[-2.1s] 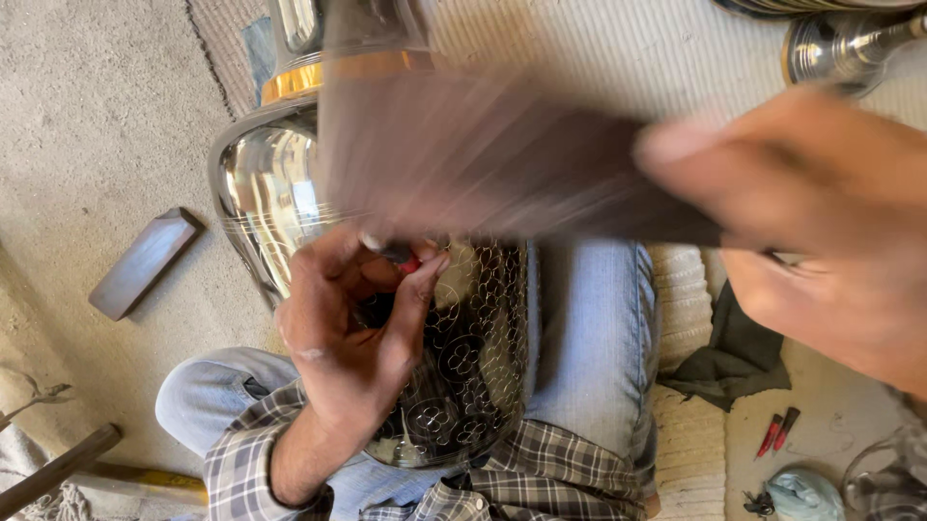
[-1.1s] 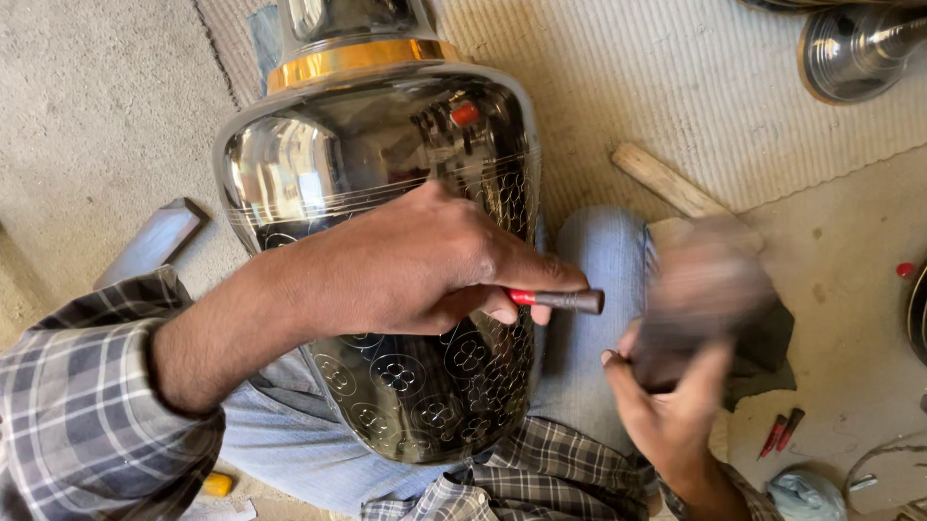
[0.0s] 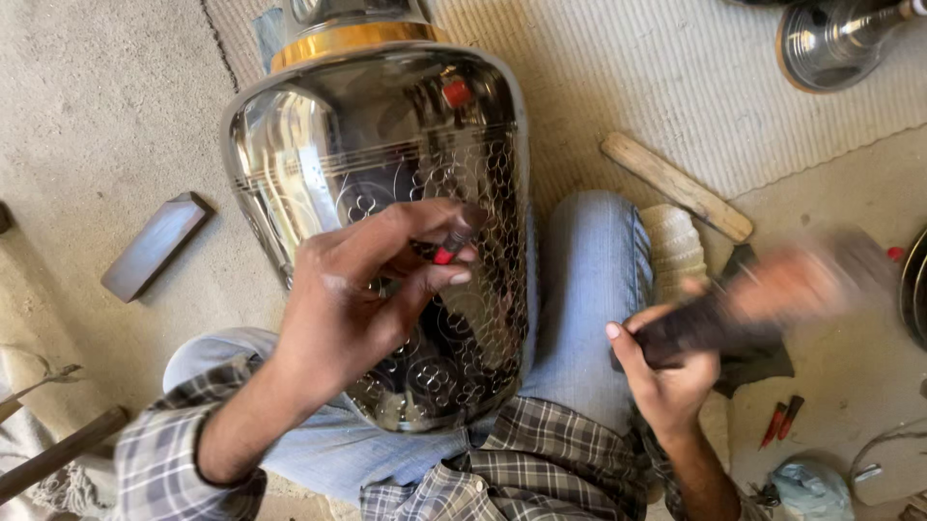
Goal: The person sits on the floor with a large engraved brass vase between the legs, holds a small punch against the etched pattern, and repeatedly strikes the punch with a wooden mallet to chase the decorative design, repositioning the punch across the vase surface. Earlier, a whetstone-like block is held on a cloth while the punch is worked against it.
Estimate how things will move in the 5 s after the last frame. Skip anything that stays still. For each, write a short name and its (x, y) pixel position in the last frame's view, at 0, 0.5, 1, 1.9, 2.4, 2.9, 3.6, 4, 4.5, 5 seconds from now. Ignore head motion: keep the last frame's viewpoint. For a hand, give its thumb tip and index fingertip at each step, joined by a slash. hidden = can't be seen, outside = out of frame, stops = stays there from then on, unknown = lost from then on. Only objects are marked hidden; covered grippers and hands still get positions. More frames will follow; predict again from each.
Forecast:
dark wooden mallet: (753, 301) (792, 226) (701, 229) (674, 316) (701, 319) (718, 215) (496, 224) (814, 194) (698, 340) (803, 398)
small metal punch with red band: (453, 242) (468, 244) (509, 261) (534, 271) (535, 300) (501, 258) (409, 284) (495, 250) (540, 317) (546, 322)
left hand: (454, 262)/(463, 215) (461, 263)/(479, 212) (474, 270)/(527, 235) (495, 276)/(562, 253) (499, 301)/(575, 290) (444, 271)/(505, 232) (428, 271)/(397, 241) (472, 275)/(499, 211) (497, 306)/(582, 302) (505, 339)/(586, 322)
right hand: (614, 332)/(658, 291) (662, 319)/(760, 269) (623, 324)/(668, 255) (610, 368)/(696, 325) (621, 354)/(717, 322) (642, 310)/(701, 222) (680, 208)/(531, 182) (710, 276)/(846, 205) (623, 373)/(724, 329) (646, 372)/(790, 366)

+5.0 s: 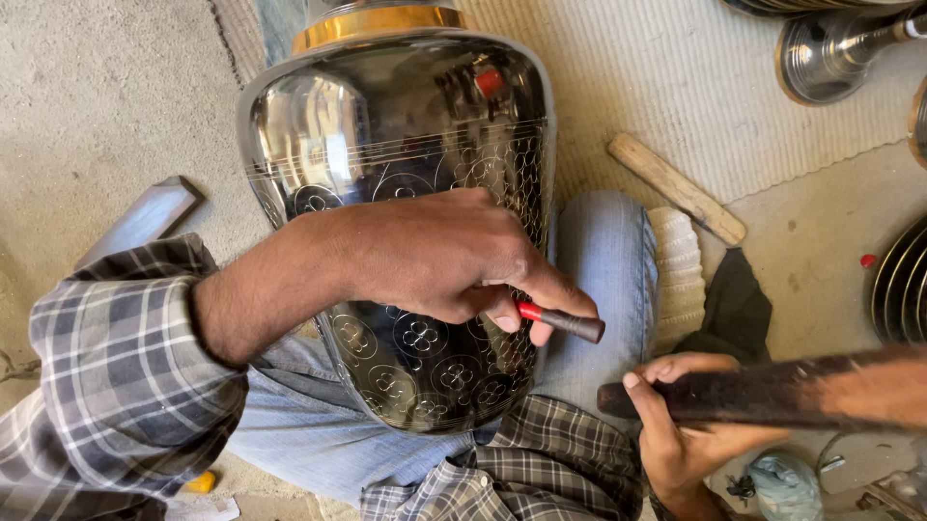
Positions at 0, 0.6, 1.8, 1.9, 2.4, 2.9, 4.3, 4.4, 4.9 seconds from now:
dark wooden mallet: (789, 395) (660, 232) (846, 278) (826, 348) (635, 355) (650, 350) (613, 169) (647, 185) (734, 148)
small metal punch with red band: (556, 320) (523, 259) (535, 253) (538, 268) (549, 331) (551, 324) (458, 217) (496, 222) (522, 236)
left hand: (514, 337)/(597, 320) (450, 268)/(529, 238) (493, 272)/(551, 236) (502, 274)/(561, 242) (482, 328)/(560, 322) (519, 329)/(604, 330) (466, 234)/(455, 179) (490, 239)/(514, 195) (474, 262)/(526, 216)
right hand: (639, 370)/(778, 365) (661, 300)/(728, 236) (717, 306)/(894, 254) (706, 330)/(885, 303) (624, 368)/(683, 346) (636, 360)/(721, 341) (672, 247)/(685, 138) (686, 251)/(737, 149) (694, 264)/(708, 188)

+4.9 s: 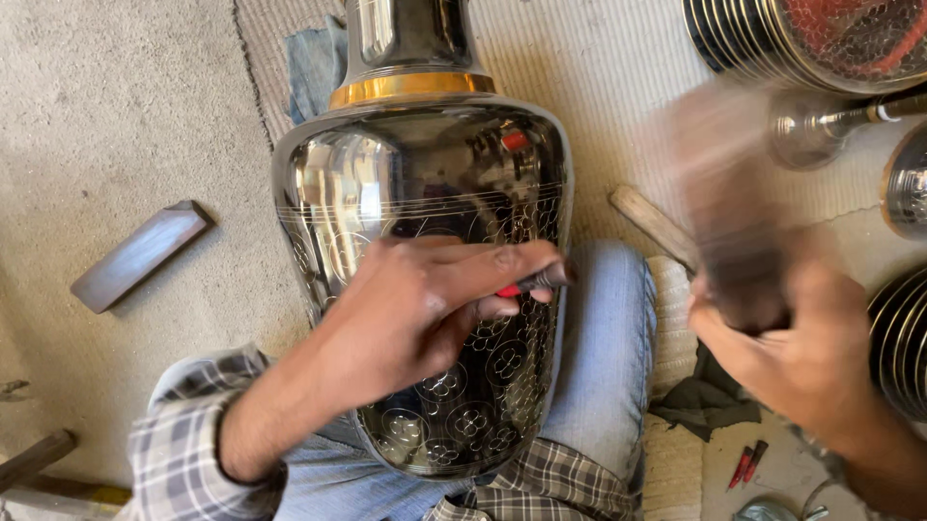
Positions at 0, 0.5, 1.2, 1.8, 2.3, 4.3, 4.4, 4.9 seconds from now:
dark wooden mallet: (731, 210) (563, 208) (468, 239) (488, 259) (583, 202) (557, 91) (498, 237) (681, 161)
small metal punch with red band: (532, 281) (453, 274) (378, 311) (418, 279) (454, 250) (379, 293) (397, 287) (487, 256)
left hand: (483, 302)/(538, 262) (466, 289)/(454, 249) (427, 302)/(358, 298) (429, 312)/(384, 283) (474, 260)/(468, 222) (426, 290)/(363, 279) (422, 290)/(363, 275) (478, 277)/(489, 226)
right hand: (691, 314)/(708, 246) (677, 252)/(634, 130) (719, 213)/(512, 200) (716, 219)/(502, 205) (700, 273)/(639, 170) (694, 74)/(623, 39) (715, 151)/(570, 177) (703, 286)/(677, 169)

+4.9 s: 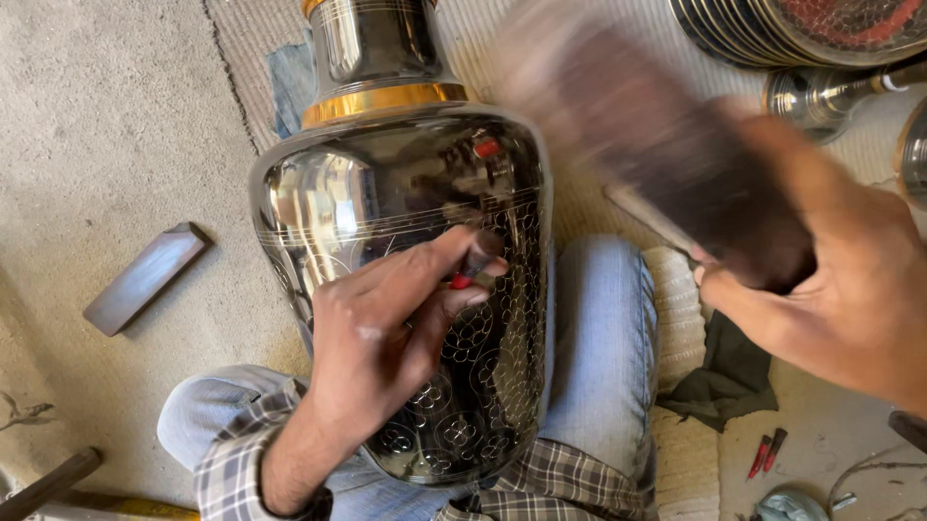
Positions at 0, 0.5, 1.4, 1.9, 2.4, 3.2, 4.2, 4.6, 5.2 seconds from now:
dark wooden mallet: (666, 152) (787, 299) (706, 113) (400, 103) (481, 195) (622, 265) (764, 221) (554, 207) (598, 117)
small metal punch with red band: (474, 262) (543, 288) (430, 256) (364, 285) (411, 275) (506, 274) (508, 254) (442, 246) (455, 248)
left hand: (468, 282)/(473, 232) (494, 293)/(571, 272) (445, 270)/(441, 225) (409, 279)/(355, 268) (429, 272)/(401, 245) (485, 290)/(530, 255) (477, 272)/(523, 222) (451, 261)/(437, 214) (467, 269)/(456, 226)
right hand: (699, 278)/(661, 162) (668, 329)/(797, 264) (683, 225)/(670, 97) (677, 199)/(531, 125) (715, 209)/(568, 147) (644, 331)/(666, 255) (661, 306)/(743, 232) (648, 261)/(628, 165) (701, 238)/(691, 120)

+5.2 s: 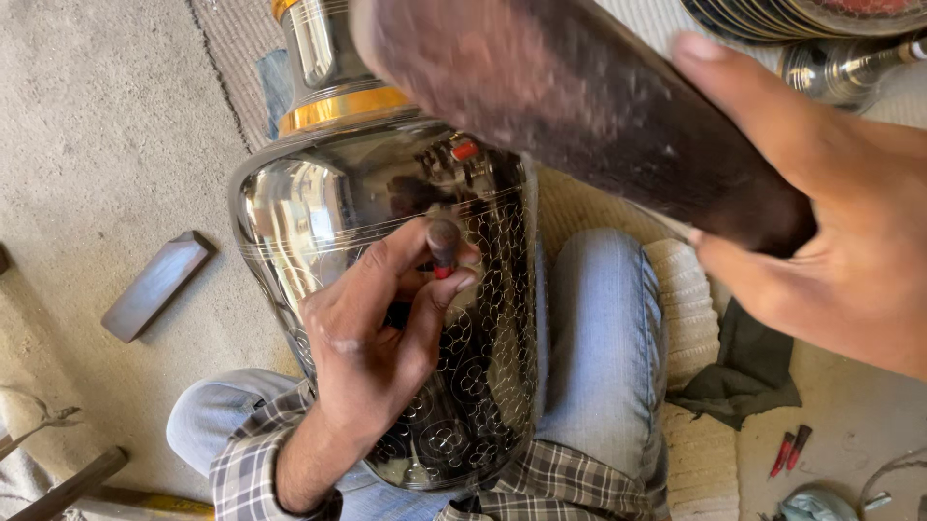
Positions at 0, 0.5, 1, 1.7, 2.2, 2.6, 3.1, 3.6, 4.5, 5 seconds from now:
dark wooden mallet: (587, 109) (583, 191) (712, 259) (677, 220) (530, 256) (597, 200) (821, 113) (685, 206) (671, 239) (527, 214)
small metal punch with red band: (443, 250) (466, 250) (368, 250) (404, 293) (432, 276) (453, 262) (499, 240) (532, 243) (420, 233) (416, 278)
left hand: (458, 271)/(442, 228) (467, 271)/(468, 218) (422, 263)/(411, 233) (441, 278)/(368, 281) (439, 290)/(380, 294) (466, 259)/(434, 221) (491, 267)/(500, 203) (507, 275)/(539, 217) (455, 259)/(423, 201) (434, 277)/(407, 256)
right hand: (702, 231)/(683, 108) (689, 257)/(669, 165) (646, 329)/(697, 273) (665, 279)/(724, 202) (697, 252)/(598, 216) (713, 232)/(635, 123) (709, 236)/(800, 108) (658, 307)/(685, 210) (639, 312)/(689, 240) (681, 249)/(650, 156)

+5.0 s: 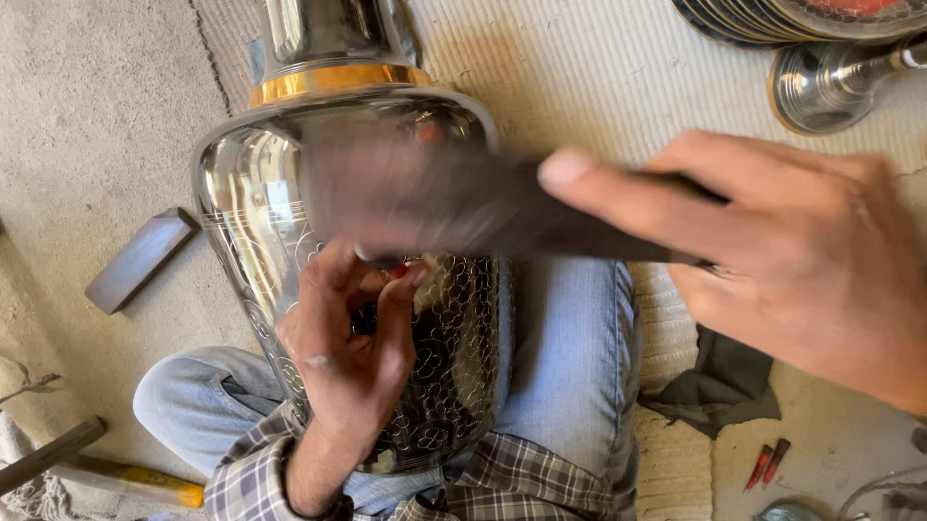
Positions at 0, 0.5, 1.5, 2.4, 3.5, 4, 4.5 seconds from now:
dark wooden mallet: (492, 203) (390, 237) (468, 203) (682, 163) (598, 293) (751, 150) (474, 241)
small metal punch with red band: (385, 263) (390, 269) (398, 279) (459, 253) (517, 284) (411, 254) hidden
left hand: (405, 264)/(375, 240) (401, 298)/(343, 298) (413, 279)/(381, 272) (455, 277)/(455, 225) (482, 291)/(526, 267) (425, 277)/(412, 226) (405, 292)/(362, 282)
right hand: (650, 247)/(606, 146) (655, 233)/(483, 186) (696, 237)/(598, 157) (677, 264)/(704, 154) (604, 358)/(627, 296) (657, 267)/(712, 173) (669, 243)/(537, 181)

